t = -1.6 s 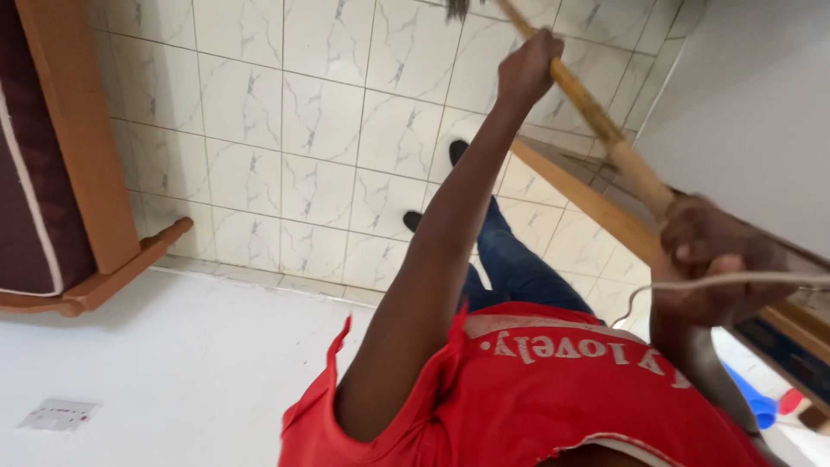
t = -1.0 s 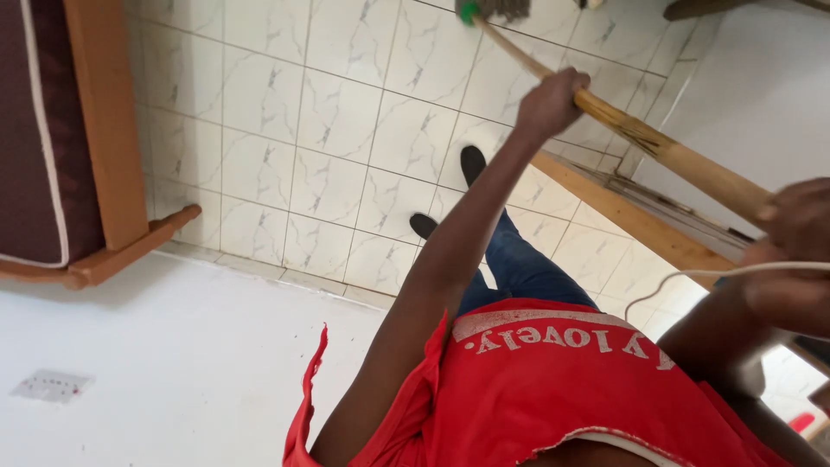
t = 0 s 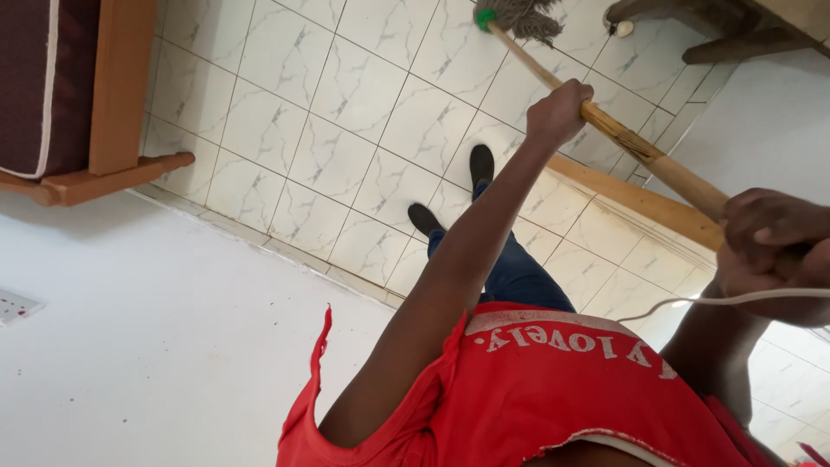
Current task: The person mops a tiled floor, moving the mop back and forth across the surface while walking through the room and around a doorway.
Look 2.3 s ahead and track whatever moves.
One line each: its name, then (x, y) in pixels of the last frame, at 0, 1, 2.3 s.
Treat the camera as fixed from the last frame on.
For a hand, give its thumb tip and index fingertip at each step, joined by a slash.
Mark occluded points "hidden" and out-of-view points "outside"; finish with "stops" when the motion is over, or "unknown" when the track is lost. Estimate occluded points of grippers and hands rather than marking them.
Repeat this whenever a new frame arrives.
string mop with wooden handle: (597, 115) (411, 187) (400, 185)
left hand: (588, 110)/(589, 100) (423, 180)/(414, 176) (401, 188)/(397, 188)
right hand: (818, 261)/(764, 236) (545, 62)/(562, 98) (565, 46)/(560, 84)

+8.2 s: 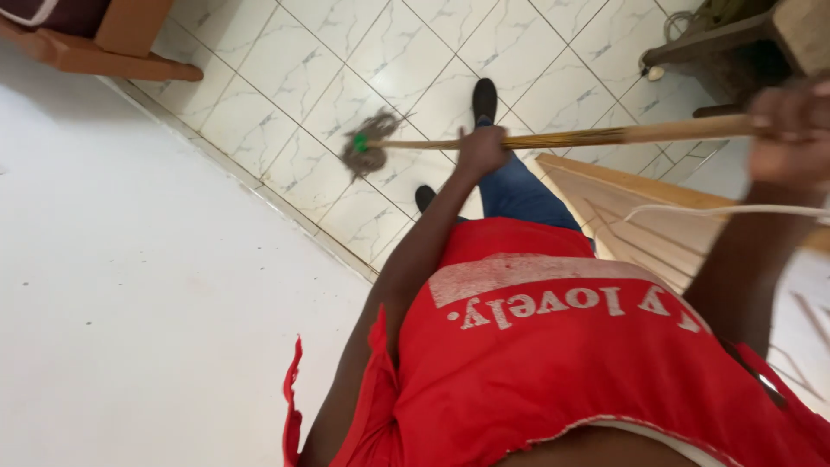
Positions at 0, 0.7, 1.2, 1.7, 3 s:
string mop with wooden handle: (525, 141) outside outside outside outside
left hand: (508, 150)/(505, 141) outside outside (551, 25)/(556, 20) outside

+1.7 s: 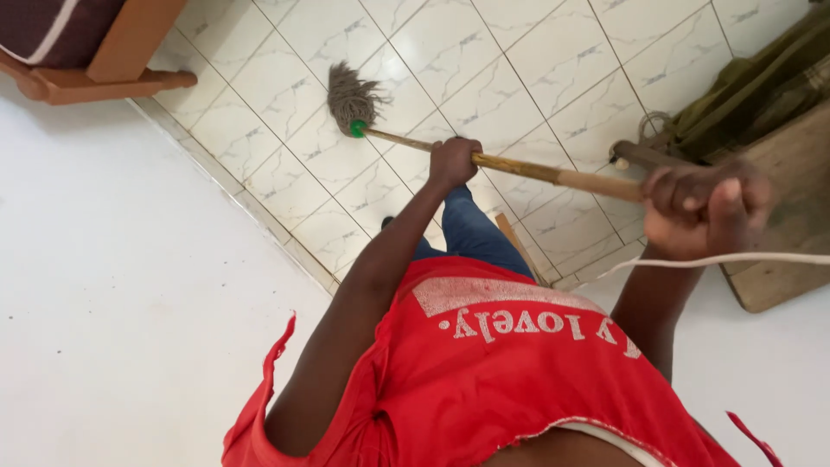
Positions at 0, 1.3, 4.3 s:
string mop with wooden handle: (493, 162) (611, 142) (295, 233)
left hand: (477, 161)/(482, 158) (584, 132)/(592, 133) (305, 236)/(305, 231)
right hand: (737, 189)/(715, 208) outside/(795, 327) (261, 99)/(298, 112)

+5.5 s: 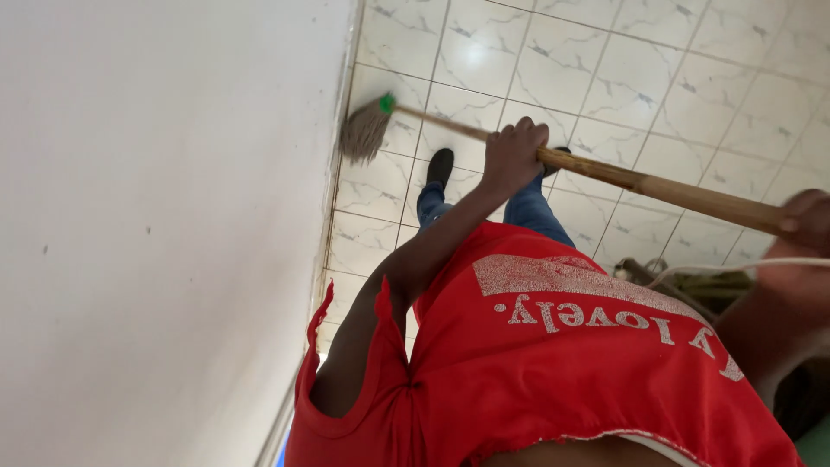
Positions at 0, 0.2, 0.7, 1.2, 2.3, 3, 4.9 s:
string mop with wooden handle: (551, 157) (583, 154) (626, 176) (601, 153) (494, 206) (537, 299) (389, 309)
left hand: (541, 153)/(539, 144) (569, 149)/(570, 146) (604, 171)/(609, 163) (578, 153)/(583, 140) (484, 188)/(482, 182) (524, 253)/(527, 251) (392, 307)/(388, 305)
right hand: (829, 253)/(793, 275) (829, 288)/(785, 312) (822, 298)/(775, 306) outside (734, 199)/(694, 230) outside/(672, 462) (490, 235)/(488, 245)

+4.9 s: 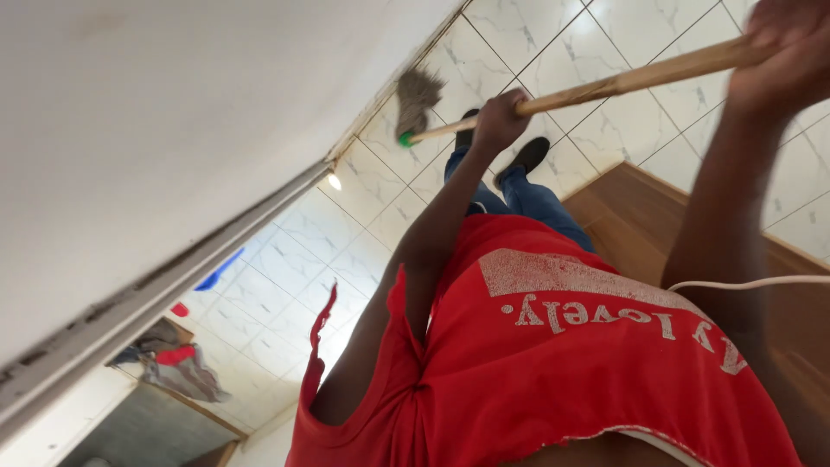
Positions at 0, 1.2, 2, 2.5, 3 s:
string mop with wooden handle: (538, 105) (645, 170) (676, 196) (606, 184) (665, 223)
left hand: (530, 112)/(526, 108) (623, 153)/(630, 146) (672, 200)/(669, 190) (577, 177)/(577, 169) (620, 202)/(621, 197)
right hand: outside/(787, 41) (778, 385)/(754, 370) unknown

